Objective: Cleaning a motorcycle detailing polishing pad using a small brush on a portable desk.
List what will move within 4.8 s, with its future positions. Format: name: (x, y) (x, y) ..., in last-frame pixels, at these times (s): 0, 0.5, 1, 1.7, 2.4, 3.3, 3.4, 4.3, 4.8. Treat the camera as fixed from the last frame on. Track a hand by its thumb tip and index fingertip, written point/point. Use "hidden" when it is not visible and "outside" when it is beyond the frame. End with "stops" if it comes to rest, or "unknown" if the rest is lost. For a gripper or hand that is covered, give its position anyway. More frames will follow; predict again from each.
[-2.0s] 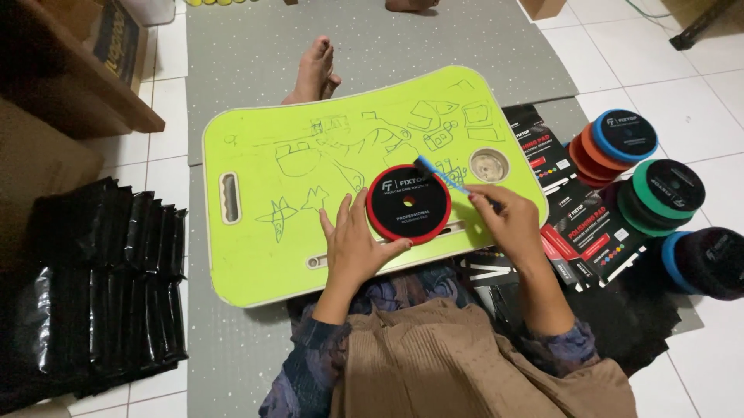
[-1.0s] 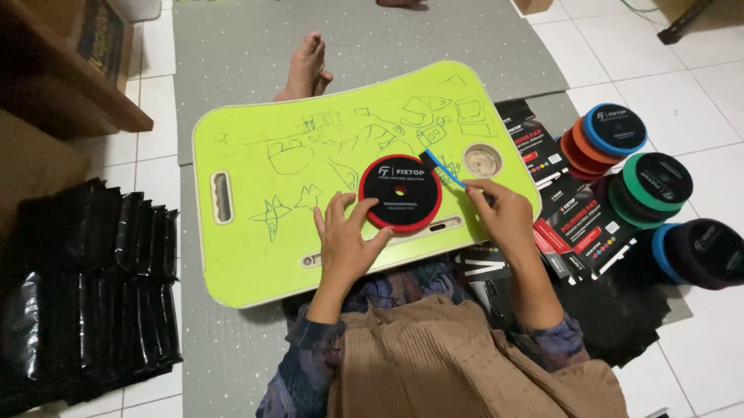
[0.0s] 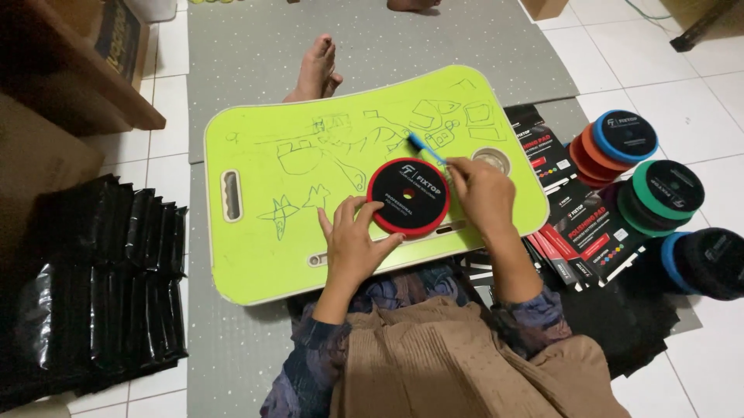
blue toothbrush with black bristles: (438, 159) (462, 171) (431, 199) (443, 208) (480, 204) (438, 236) (444, 220) (477, 181) (436, 207)
left hand: (401, 238)/(381, 206) (402, 239)/(380, 211) (385, 233)/(385, 214) (400, 239)/(383, 213) (400, 238)/(383, 213) (411, 242)/(382, 216) (412, 243)/(382, 216) (414, 245)/(379, 215) (413, 247)/(368, 194)
right hand: (448, 173)/(444, 164) (474, 193)/(469, 183) (453, 208)/(445, 198) (470, 221)/(462, 211) (495, 229)/(489, 219) (468, 244)/(460, 234) (472, 234)/(466, 225) (490, 208)/(484, 200) (458, 221)/(449, 212)

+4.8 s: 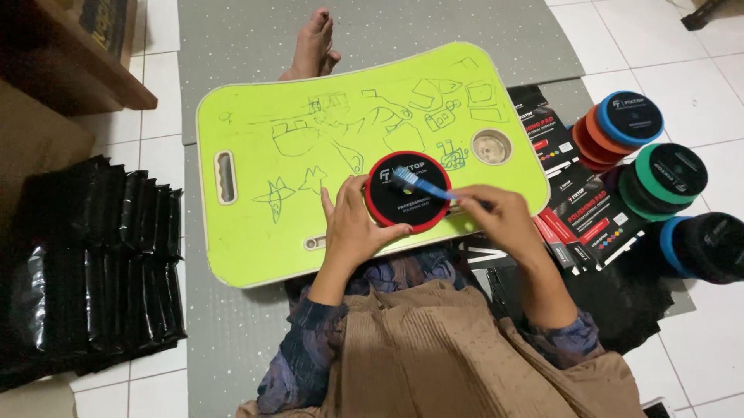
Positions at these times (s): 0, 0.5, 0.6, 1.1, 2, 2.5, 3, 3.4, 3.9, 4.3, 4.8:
red round polishing pad: (408, 192) (408, 189) (410, 191) (411, 194) (413, 185) (414, 184) (415, 194) (415, 195) (417, 192) (416, 193) (383, 195)
blue toothbrush with black bristles: (437, 192) (403, 194) (430, 158) (483, 165) (438, 226) (466, 214) (508, 187) (486, 177) (419, 203) (448, 158) (380, 187)
left hand: (412, 232)/(367, 178) (413, 232)/(365, 177) (412, 232)/(366, 178) (409, 228)/(380, 188) (392, 212)/(380, 198) (399, 218)/(382, 200) (417, 233)/(383, 195) (417, 233)/(380, 190) (417, 234)/(372, 175) (408, 216)/(369, 178) (367, 207)/(334, 188)
right hand: (459, 206)/(450, 196) (428, 196)/(420, 188) (445, 173)/(440, 165) (494, 189)/(489, 179) (469, 235)/(459, 224) (491, 231)/(485, 221) (519, 213)/(515, 202) (496, 199)/(491, 190) (446, 203)/(440, 196) (464, 171)/(461, 171) (419, 204)/(408, 190)

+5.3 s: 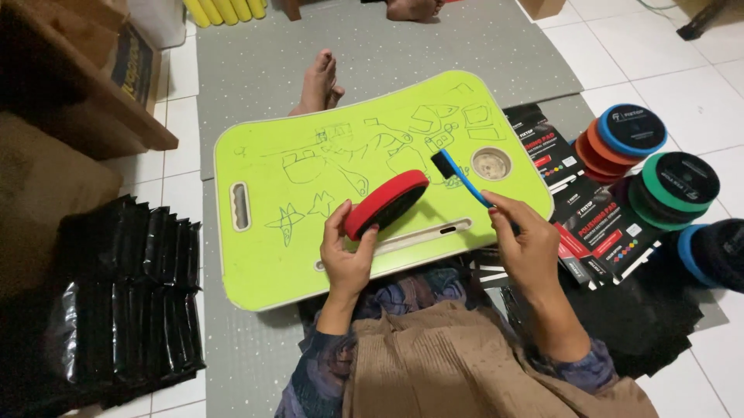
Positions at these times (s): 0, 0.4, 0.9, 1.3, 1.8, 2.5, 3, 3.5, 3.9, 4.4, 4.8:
red round polishing pad: (387, 204) (384, 209) (377, 209) (391, 212) (387, 210) (391, 215) (392, 213) (404, 205) (401, 200) (412, 190) (412, 193)
blue toothbrush with black bristles: (470, 186) (432, 196) (436, 197) (411, 233) (473, 187) (471, 191) (437, 224) (473, 189) (472, 178) (481, 177) (467, 186)
left hand: (374, 229)/(347, 204) (374, 235)/(356, 217) (371, 238)/(349, 219) (382, 239)/(371, 217) (381, 237)/(364, 215) (388, 236)/(373, 215) (389, 233)/(362, 205) (397, 225)/(384, 201) (397, 226)/(377, 194) (407, 215)/(393, 187) (404, 218)/(392, 183)
right hand: (487, 214)/(478, 196) (455, 217)/(447, 202) (455, 214)/(445, 200) (450, 250)/(439, 238) (493, 217)/(485, 201) (489, 214)/(481, 199) (465, 248)/(457, 231) (488, 216)/(482, 200) (489, 212)/(483, 196) (497, 204)/(490, 188) (488, 212)/(479, 196)

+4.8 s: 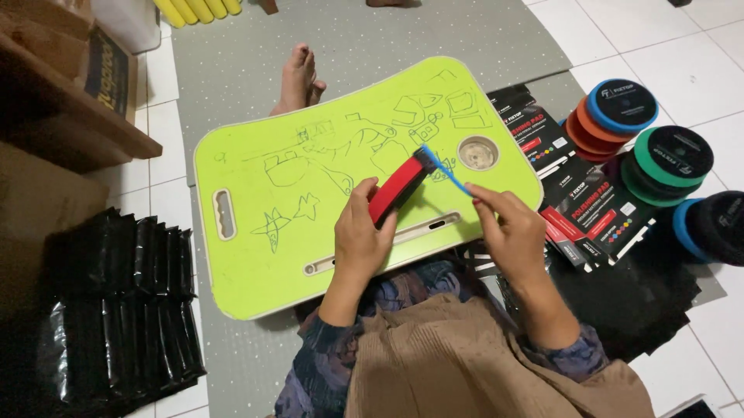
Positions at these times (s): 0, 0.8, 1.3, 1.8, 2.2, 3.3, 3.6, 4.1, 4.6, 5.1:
red round polishing pad: (399, 188) (405, 176) (396, 197) (410, 174) (407, 179) (378, 204) stops
blue toothbrush with black bristles: (453, 179) (452, 186) (464, 175) (470, 166) (434, 197) (430, 238) (473, 193) (445, 223) (417, 237) (422, 207)
left hand: (393, 214)/(377, 180) (381, 214)/(379, 198) (372, 224)/(375, 205) (400, 204)/(396, 176) (397, 210)/(392, 183) (386, 247)/(353, 205) (382, 242)/(353, 207) (357, 229)/(352, 207) stops
right hand: (476, 204)/(467, 188) (479, 209)/(471, 194) (484, 207)/(475, 191) (490, 190)/(483, 175) (467, 214)/(458, 201) (460, 246)/(446, 235) (490, 219)/(479, 206) (471, 235)/(458, 224) (449, 239)/(436, 229) (450, 216)/(439, 207)

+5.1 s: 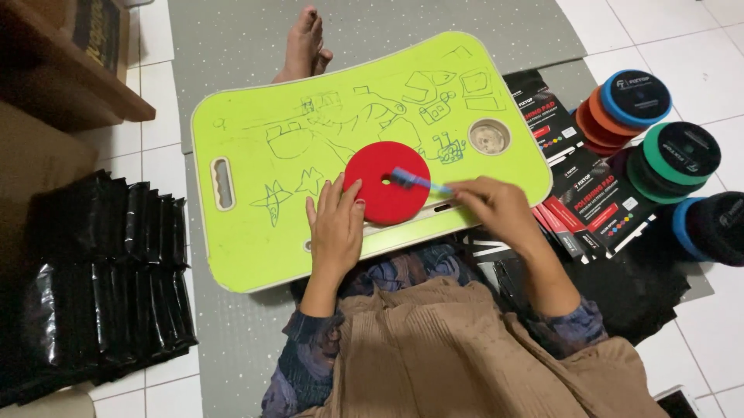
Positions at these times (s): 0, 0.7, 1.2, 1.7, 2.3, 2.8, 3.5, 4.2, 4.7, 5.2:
red round polishing pad: (386, 182) (388, 183) (391, 183) (391, 183) (392, 181) (395, 180) (387, 168) (386, 167) (391, 167) (385, 176)
blue toothbrush with black bristles: (432, 186) (431, 215) (427, 195) (452, 156) (454, 145) (453, 150) (411, 172) (379, 180) (415, 160) (450, 155)
left hand: (359, 204)/(360, 184) (357, 204)/(363, 183) (356, 203)/(365, 185) (361, 204)/(365, 185) (390, 215)/(351, 178) (389, 216)/(345, 173) (401, 211)/(394, 200) (412, 215)/(394, 199) (406, 197)/(376, 172) (381, 208)/(364, 181)
right hand: (461, 197)/(451, 187) (464, 215)/(452, 206) (460, 202)/(449, 191) (469, 176)/(461, 166) (467, 170)/(459, 159) (468, 174)/(460, 164) (440, 178)/(428, 167) (410, 177)/(398, 166) (440, 168)/(433, 159) (471, 173)/(464, 162)

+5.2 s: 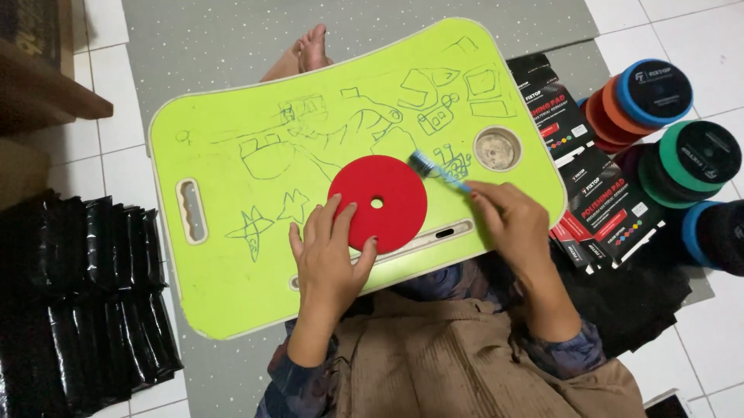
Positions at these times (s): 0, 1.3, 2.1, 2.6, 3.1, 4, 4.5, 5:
red round polishing pad: (377, 204) (376, 237) (370, 227) (370, 222) (377, 228) (381, 229) (376, 228) (367, 224)
blue toothbrush with black bristles: (451, 179) (488, 212) (411, 185) (367, 208) (462, 188) (464, 226) (442, 266) (417, 247)
left hand: (373, 243)/(353, 210) (385, 272)/(361, 246) (379, 265)/(345, 242) (380, 261)/(351, 244) (392, 281)/(348, 236) (391, 280)/(351, 229) (365, 259)/(349, 229) (345, 250)/(347, 234)
right hand: (475, 201)/(466, 187) (506, 236)/(497, 222) (436, 204)/(425, 190) (398, 205)/(388, 196) (477, 211)/(471, 202) (484, 247)/(474, 236) (478, 272)/(468, 260) (450, 247)/(442, 238)

